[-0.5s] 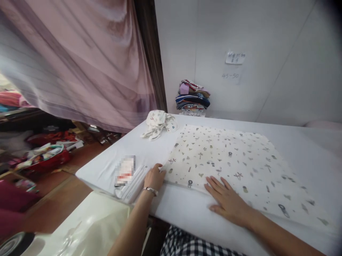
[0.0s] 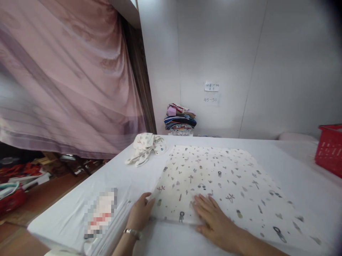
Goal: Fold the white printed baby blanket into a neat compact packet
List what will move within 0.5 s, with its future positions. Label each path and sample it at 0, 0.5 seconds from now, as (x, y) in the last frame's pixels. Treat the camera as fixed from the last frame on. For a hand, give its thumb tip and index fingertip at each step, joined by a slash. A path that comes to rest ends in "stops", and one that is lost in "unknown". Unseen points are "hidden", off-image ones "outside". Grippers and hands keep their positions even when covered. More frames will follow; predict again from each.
left hand: (153, 197)/(152, 195) (159, 188)/(155, 184)
right hand: (198, 229)/(191, 207) (151, 217)/(157, 199)

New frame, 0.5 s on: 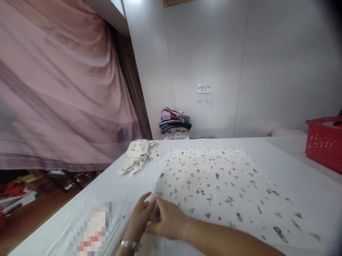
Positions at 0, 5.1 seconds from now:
white printed baby blanket: (216, 186) (201, 180)
right hand: (147, 233)/(153, 211) (169, 156)/(170, 156)

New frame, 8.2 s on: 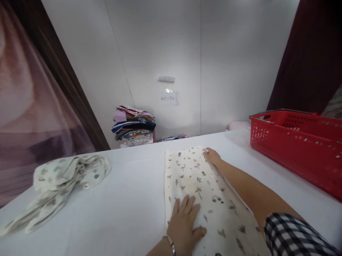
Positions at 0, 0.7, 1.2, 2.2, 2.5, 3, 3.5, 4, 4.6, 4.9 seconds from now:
white printed baby blanket: (200, 192) (201, 203) (154, 228) (156, 223) (162, 216) (174, 208) (178, 216) (185, 217) (182, 220) (180, 222)
left hand: (207, 232)/(202, 206) (181, 224)/(177, 216) unknown
right hand: (206, 154)/(207, 150) (252, 228)/(248, 221) outside (202, 172)/(202, 167) (210, 172)/(209, 165) (244, 193)/(244, 188) (232, 202)/(228, 192) outside outside outside

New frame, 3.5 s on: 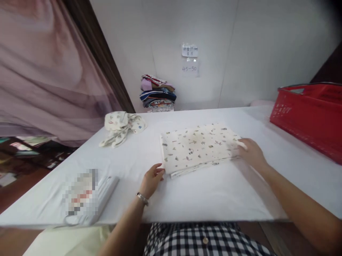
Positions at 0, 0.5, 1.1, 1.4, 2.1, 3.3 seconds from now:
left hand: (164, 170)/(163, 165) (167, 160)/(164, 157) (173, 180)/(175, 173) (167, 179)/(172, 174) (166, 182)/(167, 175) (167, 180)/(160, 171)
right hand: (238, 147)/(237, 142) (172, 166)/(168, 161) (179, 159)/(172, 158) (180, 161)/(170, 158) (172, 173)/(166, 173) (171, 175)/(169, 176)

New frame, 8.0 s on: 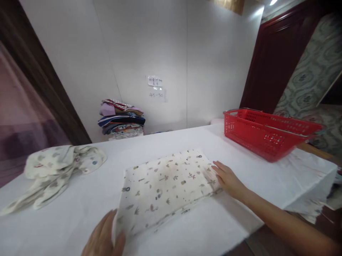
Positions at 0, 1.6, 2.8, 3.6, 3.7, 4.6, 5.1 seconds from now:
white printed baby blanket: (168, 187) (172, 189) (176, 177) (177, 179) stops
left hand: (126, 227)/(120, 207) (127, 169)/(125, 173) (133, 179)/(141, 173) stops
right hand: (218, 177)/(211, 168) (209, 188)/(204, 175) (200, 152)/(202, 151) (199, 151)/(198, 150) (198, 150)/(198, 149) (198, 148)/(197, 145) (198, 149)/(196, 146)

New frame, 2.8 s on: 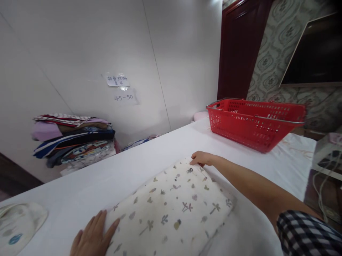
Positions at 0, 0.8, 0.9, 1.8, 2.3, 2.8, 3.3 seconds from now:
left hand: (98, 242)/(114, 221) (100, 241)/(114, 221) (101, 242)/(114, 221) (103, 240)/(115, 219) (101, 241)/(115, 220) (101, 241)/(114, 223) (110, 228)/(106, 212)
right hand: (191, 166)/(193, 163) (189, 161)/(188, 161) (188, 161)/(188, 160) (187, 158)/(186, 154) (187, 160)/(185, 155) (189, 158)/(187, 154) (190, 163)/(189, 156)

